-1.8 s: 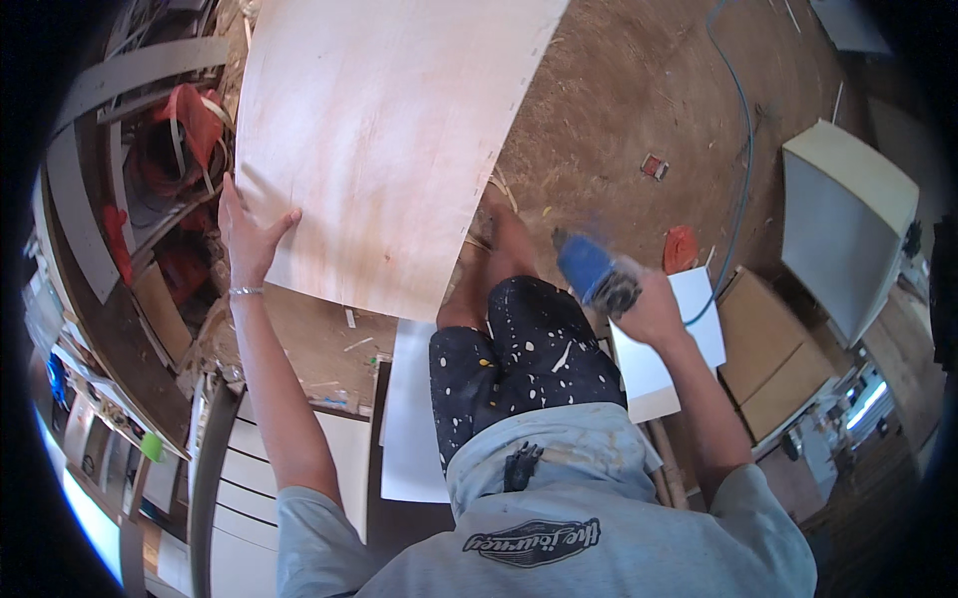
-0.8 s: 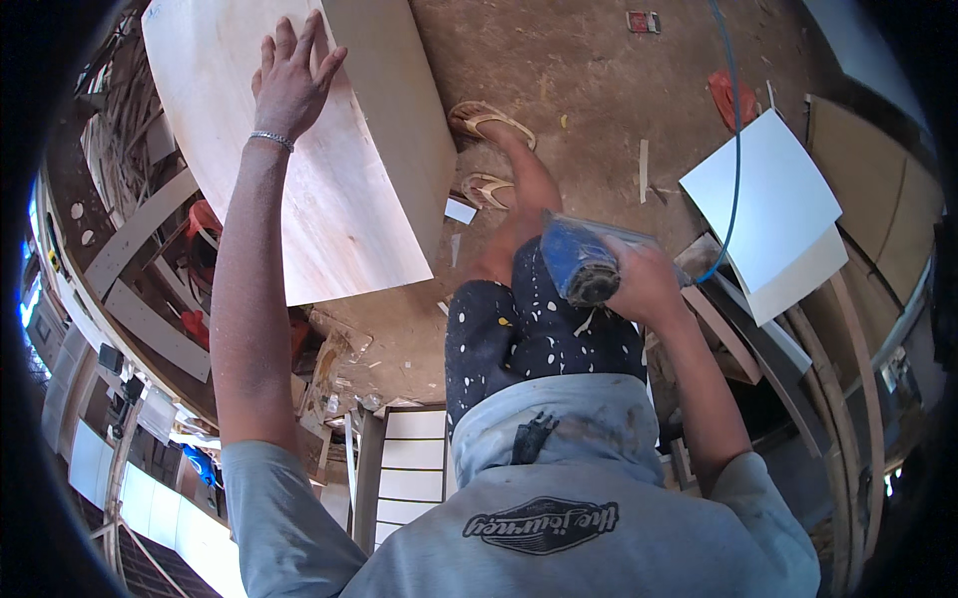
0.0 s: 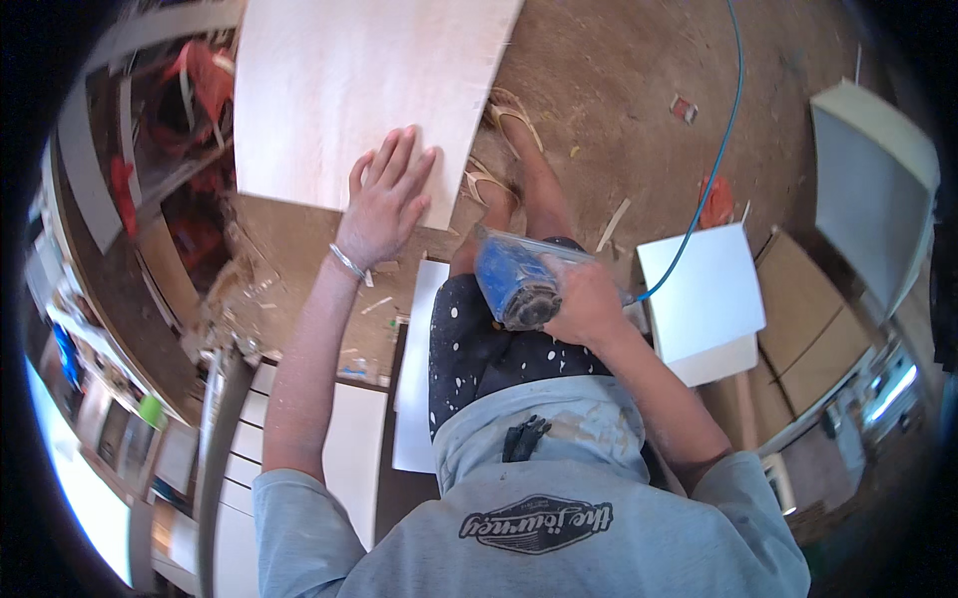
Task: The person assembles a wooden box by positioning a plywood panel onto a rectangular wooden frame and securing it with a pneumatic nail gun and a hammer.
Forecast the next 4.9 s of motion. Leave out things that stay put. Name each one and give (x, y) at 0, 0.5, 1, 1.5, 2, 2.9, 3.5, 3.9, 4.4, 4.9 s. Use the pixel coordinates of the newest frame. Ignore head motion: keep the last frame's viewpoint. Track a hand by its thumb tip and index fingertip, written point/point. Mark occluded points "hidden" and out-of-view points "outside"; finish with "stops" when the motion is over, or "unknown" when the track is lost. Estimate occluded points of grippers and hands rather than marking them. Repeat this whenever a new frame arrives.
blue pneumatic nail gun: (518, 281) (468, 263) (473, 256) (484, 231) (501, 183) (496, 184) (497, 176) (670, 87) (770, 175) (828, 43)
left hand: (428, 203)/(428, 143) (425, 193)/(381, 127) (422, 193)/(380, 127) (422, 194)/(378, 128) (420, 198)/(376, 129) (418, 199)/(376, 129) (412, 210)/(370, 135) (469, 26)/outside outside unknown
right hand: (536, 308)/(540, 261) (492, 282)/(497, 254) (506, 275)/(508, 248) (506, 257)/(513, 220) (517, 211)/(531, 182) (517, 217)/(524, 174) (529, 197)/(526, 158) (681, 105)/(675, 86) (761, 194)/(757, 184) (820, 54)/(810, 39)

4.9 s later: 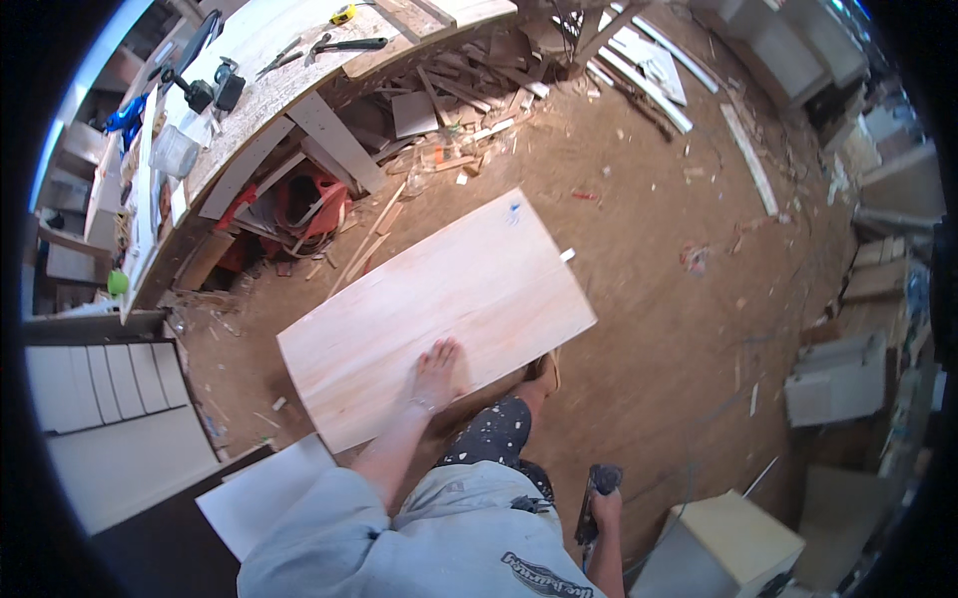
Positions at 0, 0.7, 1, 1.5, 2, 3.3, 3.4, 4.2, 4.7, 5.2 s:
blue pneumatic nail gun: (600, 490) (535, 27) outside outside outside outside outside outside outside outside
black-handled claw hammer: (343, 45) (343, 45) (343, 45) (339, 37) (444, 281) (462, 382) (470, 355) outside outside outside
right hand: (593, 494)/(604, 482) (554, 38)/(539, 20) outside (364, 45)/(366, 37) (473, 265)/(479, 259) (485, 362)/(486, 346) (499, 334)/(497, 320) outside outside outside

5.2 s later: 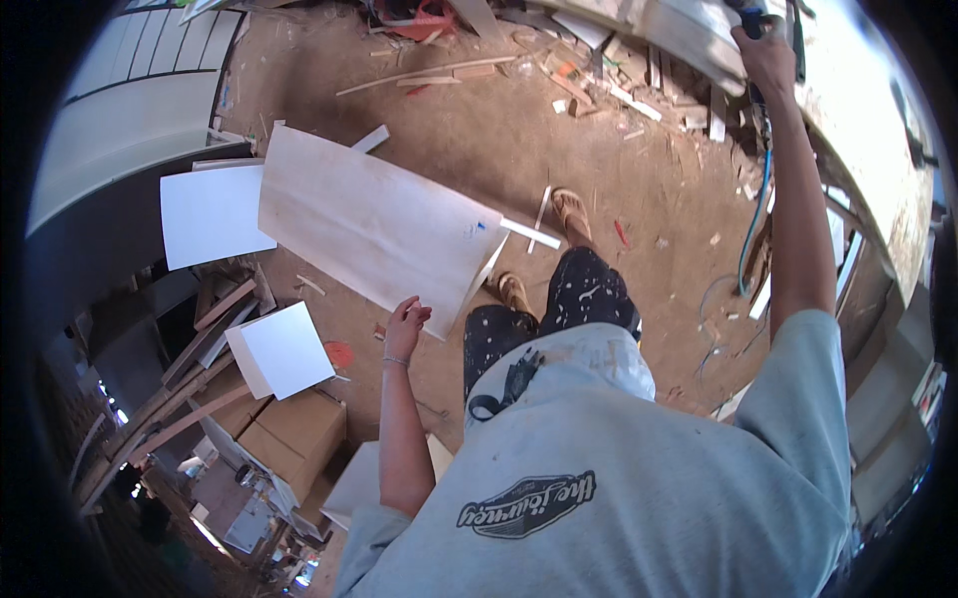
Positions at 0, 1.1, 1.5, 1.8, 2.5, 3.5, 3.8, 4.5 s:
blue pneumatic nail gun: (753, 30) (579, 485) (597, 463) (596, 453) (643, 416) (618, 314) (538, 335) (472, 409)
left hand: (417, 302)/(418, 298) (434, 339)/(434, 313) (479, 365)/(477, 347) (480, 400)/(479, 387) (461, 382)/(453, 367) (449, 443)/(447, 443) (488, 438)/(494, 435) (423, 380)/(425, 377)
right hand: (735, 27)/(767, 21) (570, 483)/(571, 483) (583, 463)/(588, 458) (582, 450)/(586, 448) (626, 421)/(637, 414) (611, 328)/(617, 311) (539, 340)/(549, 338) (479, 414)/(488, 392)

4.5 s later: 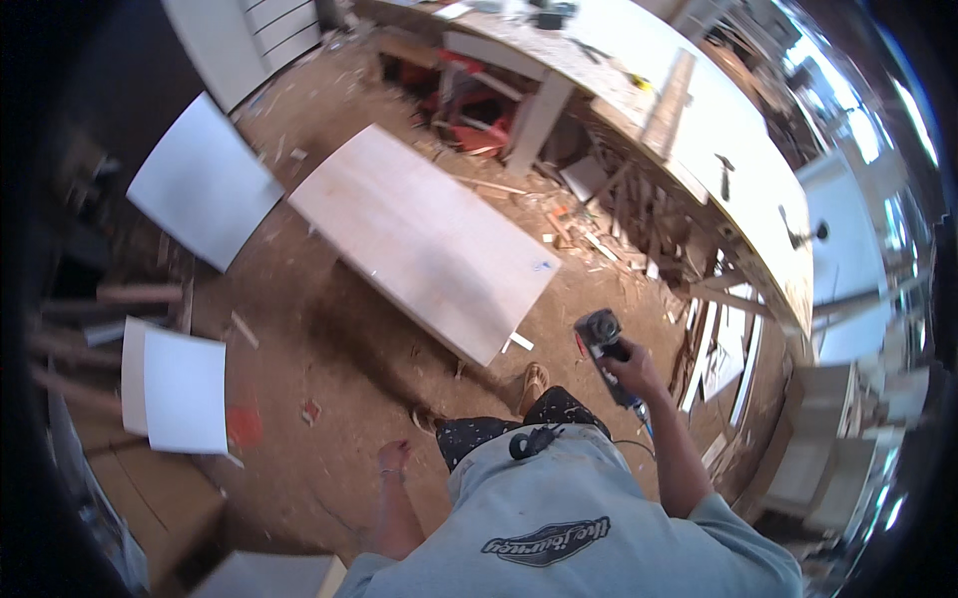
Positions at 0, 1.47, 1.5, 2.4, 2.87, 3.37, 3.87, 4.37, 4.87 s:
blue pneumatic nail gun: (606, 347) (755, 220) stops
left hand: (403, 446)/(404, 444) (551, 343)/(539, 346) (544, 343)/(533, 346) (549, 486)/(542, 484) (591, 583)/(589, 582) outside outside unknown
right hand: (604, 360)/(608, 343) (711, 291)/(709, 287) (693, 315)/(691, 312) (568, 589)/(570, 582) outside outside outside unknown

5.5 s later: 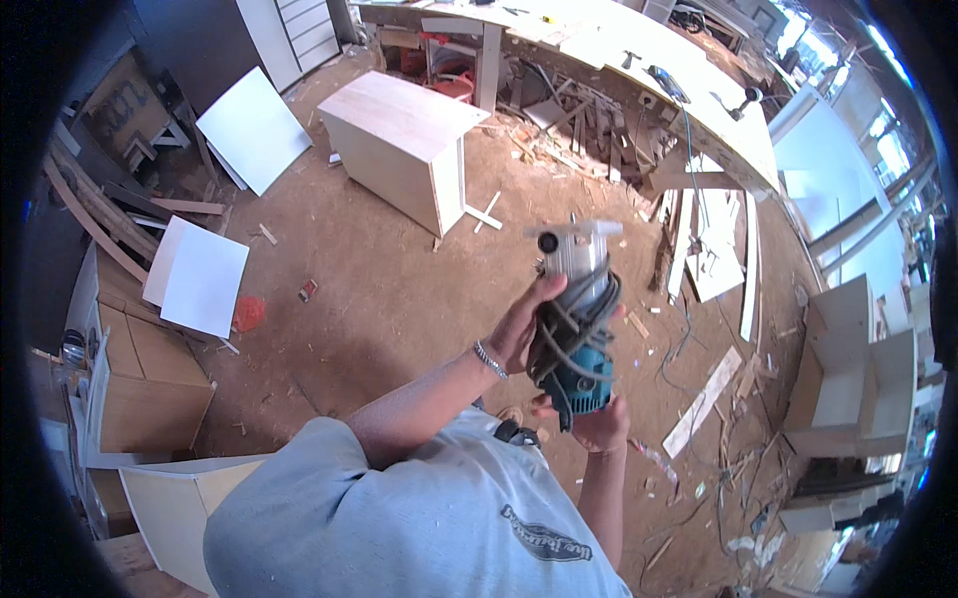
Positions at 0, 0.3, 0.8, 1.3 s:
teal trim router with cord: (575, 321) (616, 285) (641, 210) (656, 138)
left hand: (559, 270)/(601, 274) (602, 241)/(618, 231) (620, 137)/(622, 147) (570, 142)/(549, 151)
right hand: (619, 396)/(564, 365) (647, 340)/(599, 317) (652, 245)/(627, 235) (652, 123)/(643, 130)

